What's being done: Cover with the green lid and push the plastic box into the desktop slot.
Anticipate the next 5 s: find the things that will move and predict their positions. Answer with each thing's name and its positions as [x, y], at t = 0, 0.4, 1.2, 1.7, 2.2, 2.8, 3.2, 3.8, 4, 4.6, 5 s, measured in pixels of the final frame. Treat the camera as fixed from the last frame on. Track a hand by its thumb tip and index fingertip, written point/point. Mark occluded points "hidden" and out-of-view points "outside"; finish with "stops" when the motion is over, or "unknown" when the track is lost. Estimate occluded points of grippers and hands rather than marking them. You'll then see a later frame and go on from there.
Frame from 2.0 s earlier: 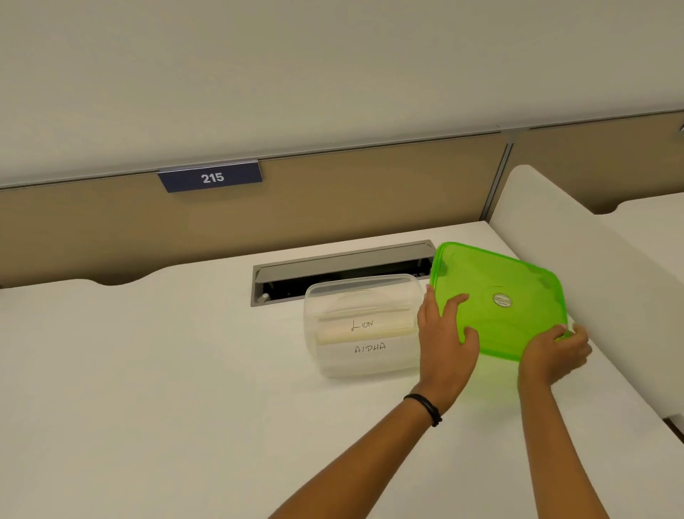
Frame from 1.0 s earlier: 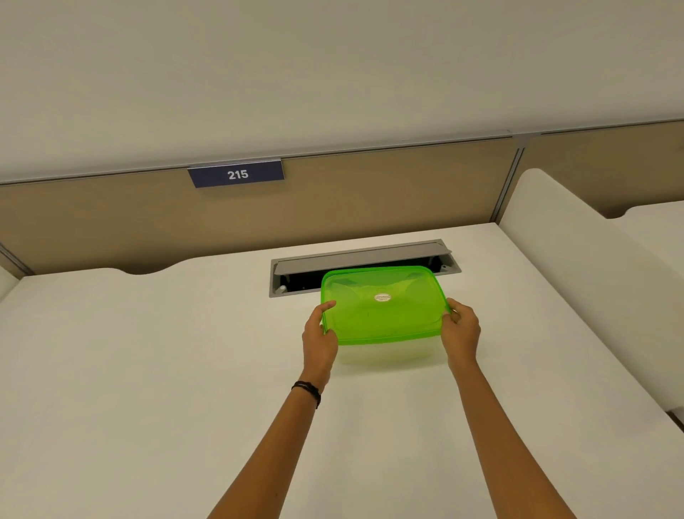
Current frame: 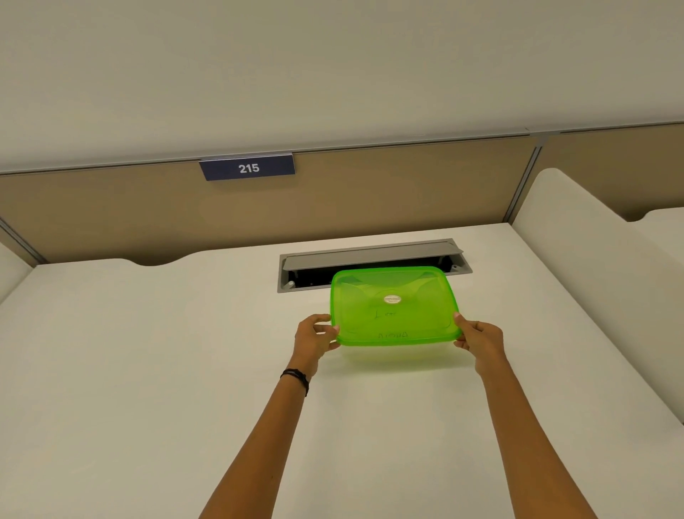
left hand: [336, 331]/[330, 323] [338, 310]/[332, 300] [336, 272]/[336, 276] [335, 273]/[337, 280] [335, 273]/[334, 276] [332, 271]/[327, 271] [338, 290]/[326, 282] [331, 292]/[326, 281] [331, 292]/[326, 281] [328, 291]/[330, 290] [327, 291]/[332, 291]
right hand: [454, 314]/[455, 329] [450, 301]/[449, 307] [440, 272]/[441, 279] [438, 276]/[440, 285] [433, 264]/[433, 282] [432, 262]/[435, 284] [455, 285]/[461, 312] [463, 293]/[467, 315] [462, 293]/[464, 315] [458, 293]/[462, 317] [457, 292]/[458, 316]

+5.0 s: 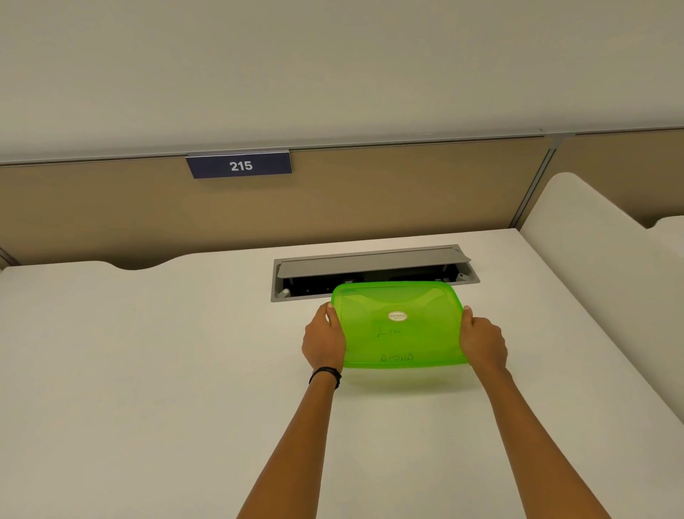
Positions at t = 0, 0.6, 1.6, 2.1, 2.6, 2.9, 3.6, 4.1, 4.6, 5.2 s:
left hand: [326, 305]/[331, 303] [326, 304]/[331, 303] [327, 304]/[333, 306] [335, 293]/[338, 290] [338, 283]/[340, 288] [339, 282]/[340, 288] [334, 317]/[333, 309] [338, 336]/[331, 337] [338, 335]/[333, 331] [353, 350]/[339, 323]
right hand: [468, 308]/[468, 332] [469, 308]/[464, 337] [470, 308]/[465, 339] [455, 290]/[449, 296] [443, 280]/[445, 294] [442, 281]/[448, 296] [453, 296]/[458, 309] [469, 346]/[464, 374] [467, 342]/[464, 365] [472, 350]/[482, 333]

